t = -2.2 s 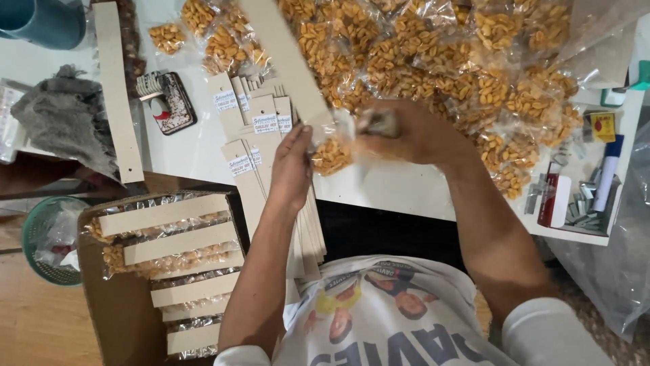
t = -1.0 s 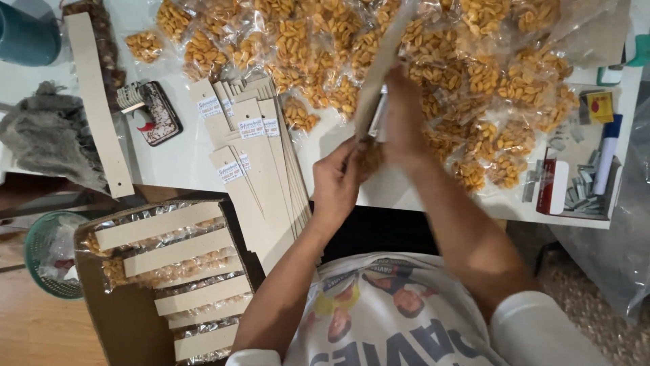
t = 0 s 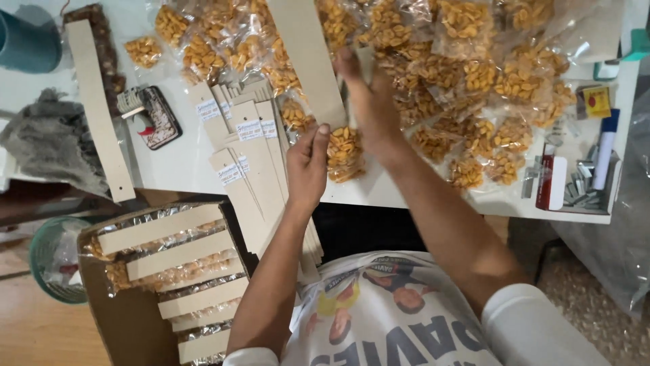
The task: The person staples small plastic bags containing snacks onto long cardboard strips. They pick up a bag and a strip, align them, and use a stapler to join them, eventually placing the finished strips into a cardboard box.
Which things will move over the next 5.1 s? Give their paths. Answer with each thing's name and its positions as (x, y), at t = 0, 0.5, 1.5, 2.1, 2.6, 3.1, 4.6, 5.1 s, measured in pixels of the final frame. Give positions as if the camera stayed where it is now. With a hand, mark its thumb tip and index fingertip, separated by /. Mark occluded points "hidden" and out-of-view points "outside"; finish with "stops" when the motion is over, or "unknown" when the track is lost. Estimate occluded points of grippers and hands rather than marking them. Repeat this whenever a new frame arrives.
small beige stapler: (357, 81) (418, 12) (352, 59) (363, 103) (375, 84) (375, 94) (369, 104) (378, 76)
long labelled cardboard strip: (310, 66) (280, 71) (295, 74) (304, 73) (344, 80) (323, 76) (340, 84) (351, 104)
small clear bag of orange snacks: (342, 144) (324, 144) hidden hidden hidden hidden hidden hidden
left hand: (325, 130)/(320, 158) (300, 124)/(294, 116) (305, 127)/(305, 121) (314, 128)/(325, 131) (338, 137)/(349, 133) (317, 120)/(327, 114) (320, 115)/(334, 117) (341, 127)/(348, 142)
right hand: (345, 57)/(331, 78) (401, 29)/(415, 24) (346, 55)/(351, 45) (340, 100)/(336, 101) (366, 68)/(351, 63) (366, 115)/(362, 96) (376, 115)/(364, 86) (375, 50)/(338, 70)

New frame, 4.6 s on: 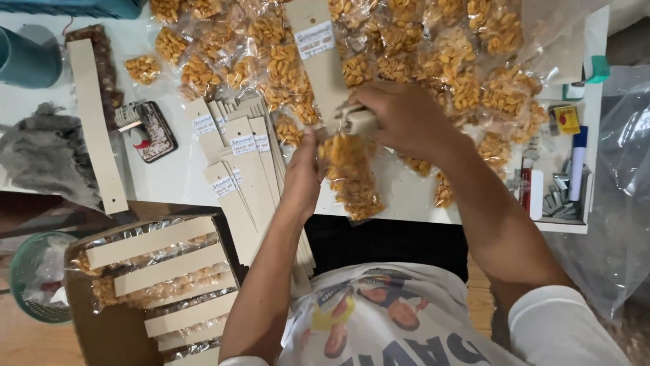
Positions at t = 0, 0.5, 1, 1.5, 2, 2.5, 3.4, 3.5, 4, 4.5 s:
small beige stapler: (359, 120) (366, 94) (377, 124) (344, 181) (367, 78) (396, 114) (401, 81) (417, 96) (366, 87) (351, 71)
long labelled cardboard strip: (332, 102) (342, 120) (320, 120) (330, 114) (359, 130) (342, 127) (370, 142) (354, 143) (348, 145) (356, 155)
left hand: (313, 130)/(326, 133) (333, 141)/(340, 156) (315, 138)/(320, 129) (320, 128)/(328, 127) (352, 148)/(356, 132) (318, 123)/(318, 123) (351, 138)/(358, 130) (334, 129)/(341, 121) (306, 116)/(333, 111) (341, 133)/(347, 146)
right hand: (366, 131)/(354, 104) (363, 71)/(330, 89) (383, 102)/(387, 97) (330, 153)/(332, 153) (371, 51)/(349, 81) (404, 89)/(403, 90) (395, 70)/(387, 81) (410, 90)/(423, 72) (351, 102)/(353, 84) (356, 40)/(335, 81)

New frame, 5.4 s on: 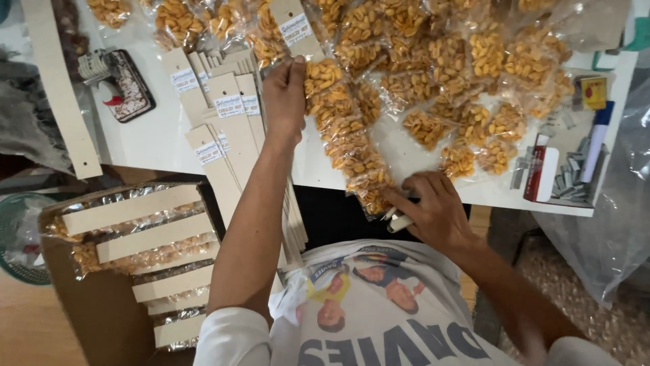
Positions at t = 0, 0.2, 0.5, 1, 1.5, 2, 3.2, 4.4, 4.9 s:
small beige stapler: (398, 218) (388, 217) (368, 203) (355, 179) (392, 120) (387, 120) hidden outside (362, 23)
long labelled cardboard strip: (330, 107) (331, 108) (330, 104) (334, 107) (352, 120) (54, 312) (171, 276) stops
long labelled cardboard strip: (240, 147) (240, 147) (240, 147) (240, 147) (240, 147) (240, 147) (240, 147) (278, 179) (240, 169)
left hand: (300, 58)/(308, 82) (300, 59)/(299, 89) (300, 59)/(298, 89) (298, 61)/(311, 77) (316, 94)/(328, 105) outside (289, 239)/(252, 217) (279, 252)/(258, 235) (250, 244)/(246, 241)
right hand: (410, 194)/(385, 188) (395, 195)/(383, 190) (373, 179)/(370, 179) (354, 175)/(354, 159) (386, 118)/(394, 104) (394, 106)/(389, 107) outside outside (325, 100)/(314, 94)

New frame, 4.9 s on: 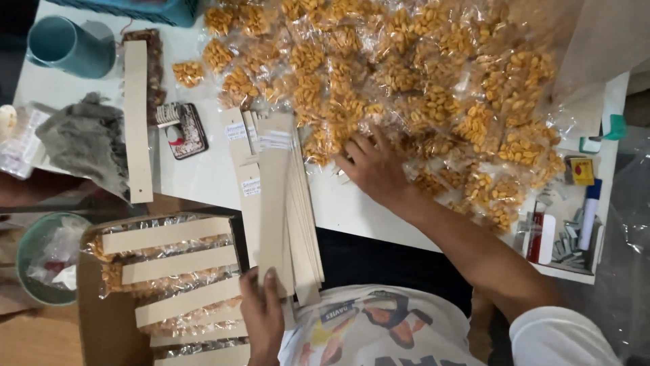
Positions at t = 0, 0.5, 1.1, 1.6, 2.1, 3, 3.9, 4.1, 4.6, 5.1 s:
small beige stapler: (386, 97) (405, 145) (396, 165) (387, 139) (382, 106) (411, 134) (363, 127) (365, 111) (371, 133) (367, 119)
long labelled cardboard strip: (273, 203) (264, 187) (291, 94) (322, 99) (321, 93) (287, 89) (365, 103) (311, 85) (320, 94) (323, 94)
small clear bag of orange snacks: (374, 158) (376, 164) (376, 182) (351, 177) (342, 164) (325, 172) hidden hidden hidden hidden
small clear bag of orange snacks: hidden hidden hidden hidden hidden (352, 142) (351, 176) (347, 176) hidden hidden
left hand: (269, 274)/(265, 272) (259, 262)/(261, 260) (317, 167)/(322, 159) (344, 158)/(354, 150) (326, 159)/(328, 163) (310, 159)/(317, 149) (343, 172)/(350, 163) (329, 168)/(338, 162) (314, 151)/(326, 147) (335, 161)/(328, 186)
right hand: (349, 152)/(341, 147) (389, 144)/(390, 123) (368, 169)/(374, 156) (360, 147)/(363, 129) (368, 90)/(348, 109) (372, 147)/(382, 148) (375, 93)/(345, 116) (365, 108)/(357, 92) (358, 149)/(356, 134) (366, 95)/(350, 115)

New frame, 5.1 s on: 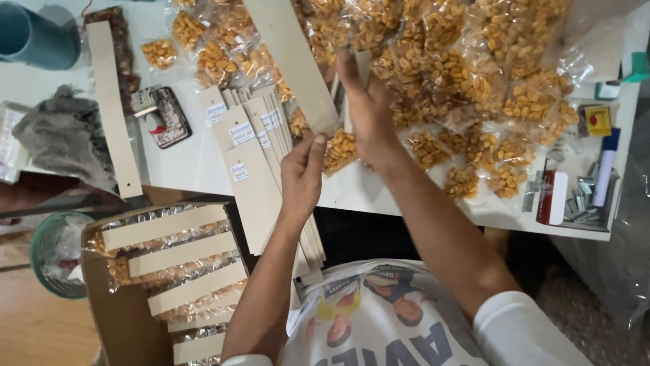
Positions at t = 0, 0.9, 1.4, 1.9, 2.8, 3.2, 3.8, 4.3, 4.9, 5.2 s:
small beige stapler: (350, 89) (328, 184) (349, 90) (434, 86) (372, 103) (421, 86) (381, 110) (378, 100) (375, 146) (380, 151)
long labelled cardboard strip: (295, 66) (291, 67) (310, 69) (326, 79) (342, 77) (332, 75) (348, 87) (357, 91) (334, 86) (344, 90)
small clear bag of orange snacks: hidden hidden hidden hidden hidden hidden hidden hidden (360, 101) (355, 134)
left hand: (321, 140)/(317, 168) (300, 123)/(321, 132) (323, 145)/(330, 140) (337, 139)/(338, 125) (346, 144)/(352, 155) (343, 140)/(347, 134) (322, 128)/(347, 128) (357, 143)/(352, 145) (326, 119)/(331, 125) (340, 115)/(348, 137)
right hand: (345, 62)/(332, 87) (317, 158)/(322, 156) (338, 66)/(328, 81) (444, 73)/(446, 72) (368, 66)/(352, 89) (422, 90)/(424, 62) (361, 122)/(365, 113) (384, 60)/(358, 83) (375, 111)/(376, 111) (365, 142)/(368, 127)

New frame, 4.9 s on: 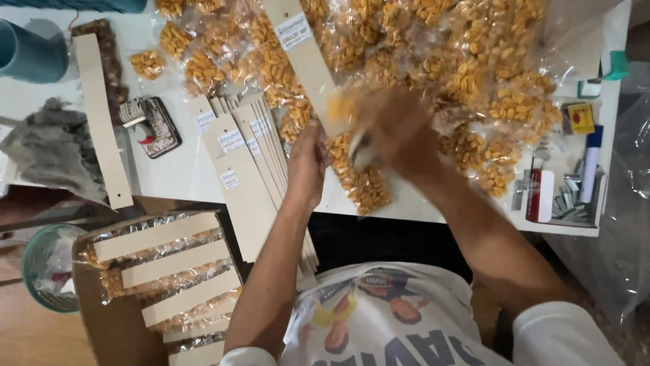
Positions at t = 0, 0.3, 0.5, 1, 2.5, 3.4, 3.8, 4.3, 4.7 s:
small beige stapler: (362, 150) (366, 155) (377, 89) (419, 39) (389, 176) (360, 140) (440, 40) (426, 46) (359, 60)
long labelled cardboard strip: (320, 91) (329, 96) (342, 108) (316, 96) (283, 116) (295, 108) (299, 118) (331, 122) (337, 122)
small clear bag of orange snacks: (345, 106) (341, 139) (351, 142) (342, 136) hidden hidden hidden hidden hidden
small clear bag of orange snacks: hidden hidden hidden hidden hidden hidden hidden (361, 117) (339, 125)
left hand: (313, 124)/(318, 130) (326, 120)/(334, 142) (335, 128)/(328, 159) (318, 124)/(321, 147) (269, 110)/(278, 120) (285, 116)/(296, 122) (292, 120)/(299, 138) (314, 114)/(316, 101) (321, 107)/(338, 106)
right hand: (360, 115)/(361, 116) (351, 146)/(354, 131) (370, 63)/(351, 79) (416, 54)/(428, 22) (385, 154)/(379, 167) (357, 150)/(356, 147) (442, 56)/(430, 16) (385, 66)/(386, 66) (332, 70)/(351, 71)

